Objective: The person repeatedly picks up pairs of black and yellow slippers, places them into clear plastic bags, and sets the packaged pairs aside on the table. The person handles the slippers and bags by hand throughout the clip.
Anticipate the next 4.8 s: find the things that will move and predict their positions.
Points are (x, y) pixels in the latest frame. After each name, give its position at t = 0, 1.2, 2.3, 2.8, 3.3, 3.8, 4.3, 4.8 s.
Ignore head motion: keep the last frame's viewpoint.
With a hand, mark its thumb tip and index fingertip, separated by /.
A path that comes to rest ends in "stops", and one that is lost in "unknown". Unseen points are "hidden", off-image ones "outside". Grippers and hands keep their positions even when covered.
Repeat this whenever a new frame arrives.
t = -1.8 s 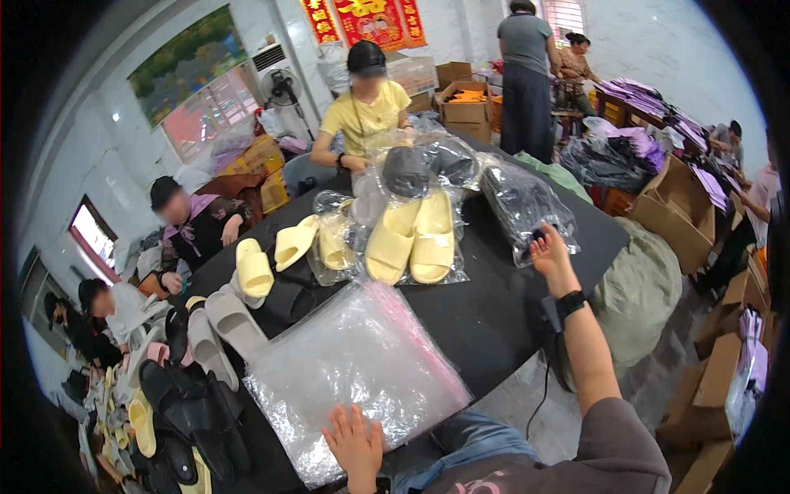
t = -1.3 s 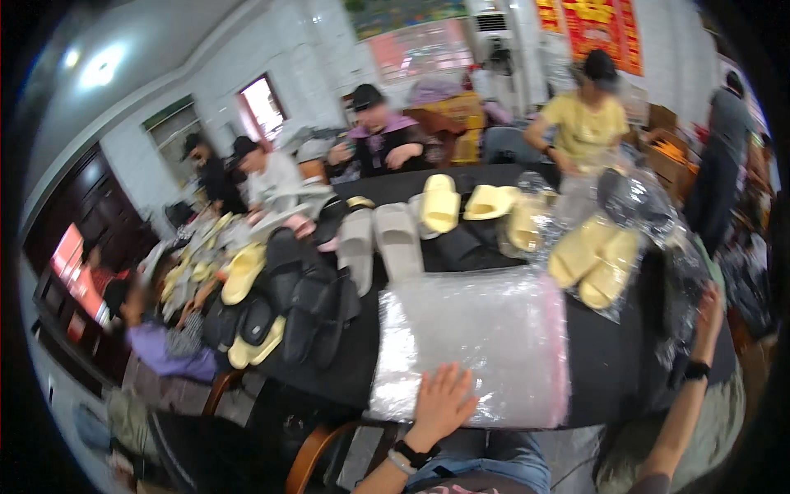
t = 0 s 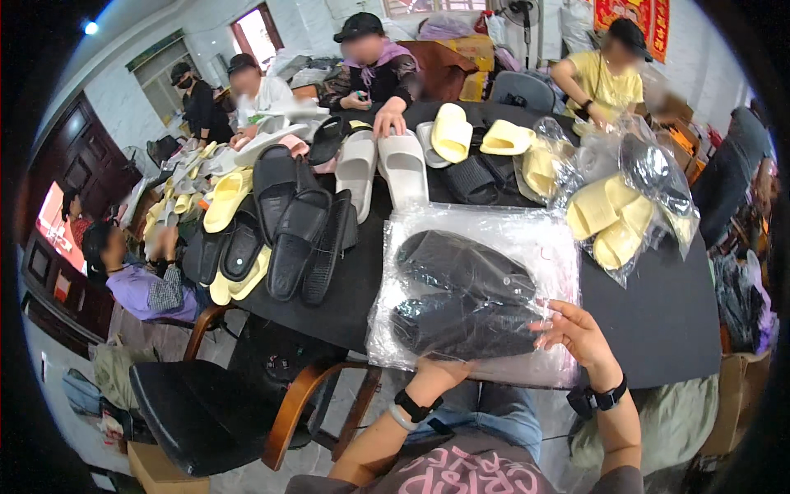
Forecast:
pair of black slippers: (464, 296) (466, 296) (487, 292) stops
clear plastic bag: (467, 296) (475, 300) (489, 299) (492, 302) (488, 301) stops
left hand: (479, 357)/(474, 336) (477, 355)/(470, 333) (389, 328)/(373, 303) (390, 325)/(384, 306) (374, 314)/(382, 297) (388, 334)/(376, 304) (390, 355)/(389, 347) (388, 346)/(387, 334)
right hand: (555, 316)/(540, 297) (481, 311)/(464, 297) (575, 357)/(558, 336) (548, 376)/(542, 365) (561, 364)/(559, 356) (549, 377)/(547, 365) (552, 374)/(547, 364) (554, 372)/(549, 364)

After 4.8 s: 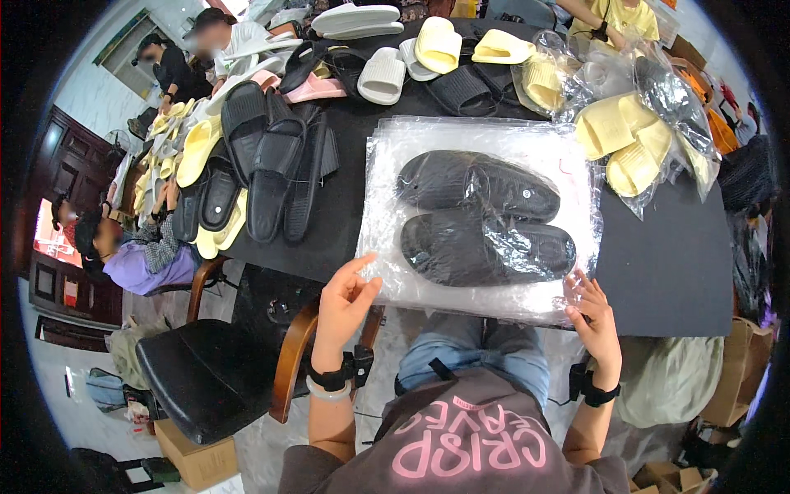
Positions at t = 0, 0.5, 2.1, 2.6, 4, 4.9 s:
pair of black slippers: (484, 219) (483, 219) (579, 227) (669, 236) (487, 223) (421, 199)
left hand: (377, 281)/(375, 267) (367, 296)/(363, 293) (443, 258)/(404, 220) (445, 253)/(411, 210) (402, 246)/(388, 214) (418, 220)/(407, 190)
right hand: (565, 310)/(560, 300) (565, 313)/(558, 299) (599, 263)/(595, 257) (681, 283)/(680, 275) (530, 277)/(552, 242) (533, 284)/(539, 254)

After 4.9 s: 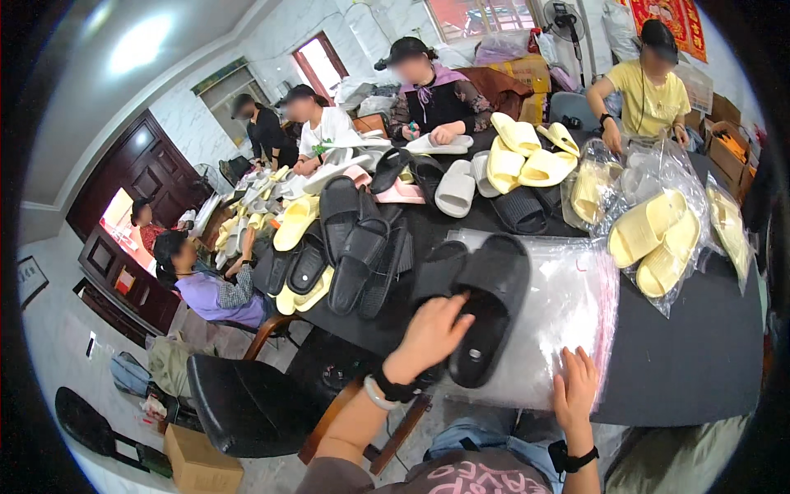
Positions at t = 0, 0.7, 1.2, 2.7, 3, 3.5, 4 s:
pair of black slippers: (473, 303) (361, 249) (373, 266) (327, 247) stops
left hand: (468, 319)/(464, 294) (368, 253)/(369, 241) (381, 278)/(359, 257) (342, 284)/(328, 251) (346, 282)/(332, 252) (342, 272)/(333, 253) (343, 279)/(326, 258)

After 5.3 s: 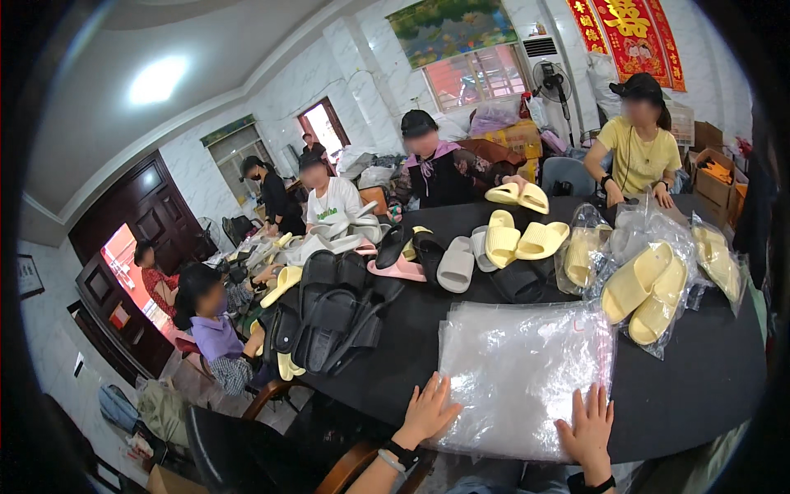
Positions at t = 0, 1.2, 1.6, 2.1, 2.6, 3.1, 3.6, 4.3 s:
pair of yellow slippers: (644, 291) (644, 291) (644, 291) (644, 291) (644, 291) (644, 291) (641, 289) (687, 275)
clear plastic bag: (644, 289) (644, 289) (644, 289) (644, 289) (644, 289) (644, 289) (643, 283) (671, 269)
left hand: (460, 407)/(444, 378) (481, 351)/(475, 329) (477, 365)/(474, 338) (503, 425)/(499, 396) (510, 430)/(504, 398) (502, 434)/(497, 403) (506, 433)/(499, 401) (511, 432)/(505, 399)
right hand: (559, 424)/(580, 395) (558, 422)/(581, 393) (559, 420)/(581, 391) (560, 422)/(582, 392) (526, 432)/(539, 398) (526, 433)/(539, 402) (656, 315)/(665, 292) (715, 267)/(712, 268)

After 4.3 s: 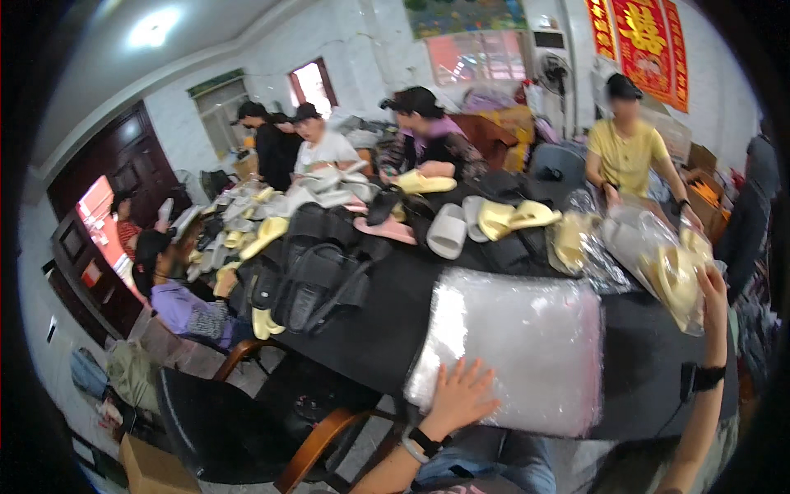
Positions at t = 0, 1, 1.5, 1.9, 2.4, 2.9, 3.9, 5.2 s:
pair of yellow slippers: (679, 274) (500, 363) (508, 353) (490, 358) (490, 363) (492, 362) (502, 338) (690, 358)
clear plastic bag: (664, 266) (515, 363) (535, 356) (521, 363) (519, 367) (510, 360) (506, 361) (532, 350)
left hand: (501, 403)/(497, 369) (490, 402)/(492, 374) (470, 378)/(469, 350) (435, 361)/(437, 347) (419, 372)/(420, 361) (436, 374)/(438, 355) (458, 363)/(451, 338) (484, 394)/(463, 350)
right hand: (705, 273)/(702, 273) (585, 359)/(608, 329) (606, 384)/(628, 349) (610, 398)/(601, 381) (576, 401)/(571, 386) (503, 382)/(499, 351) (499, 342)/(501, 329) (654, 363)/(656, 345)

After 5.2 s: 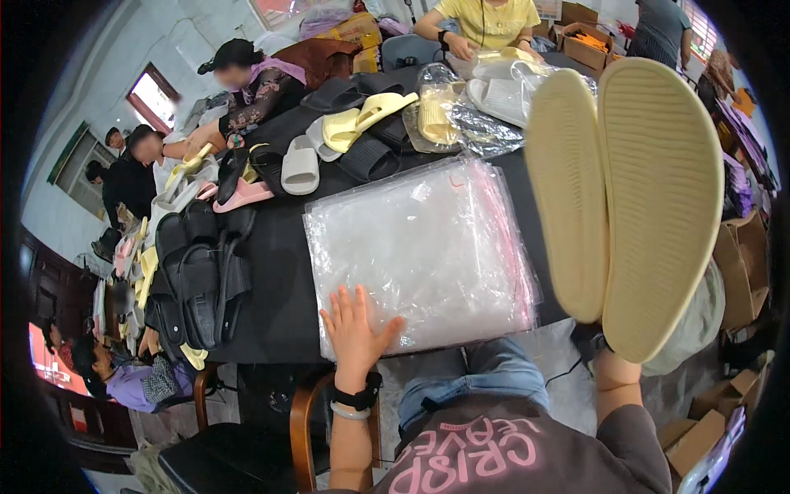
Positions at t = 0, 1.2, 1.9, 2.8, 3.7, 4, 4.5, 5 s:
pair of yellow slippers: (623, 204) (386, 269) (399, 274) (369, 276) (238, 277) (242, 283) (270, 287) (274, 279)
left hand: (400, 321)/(355, 287) (386, 322)/(355, 293) (344, 325)/(330, 302) (377, 286)/(368, 274) (250, 281)/(252, 272) (250, 290)/(253, 280) (316, 300)/(296, 275) (284, 288)/(263, 265)
right hand: (576, 221)/(571, 199) (402, 272)/(401, 244) (461, 308)/(466, 272) (457, 315)/(449, 290) stops

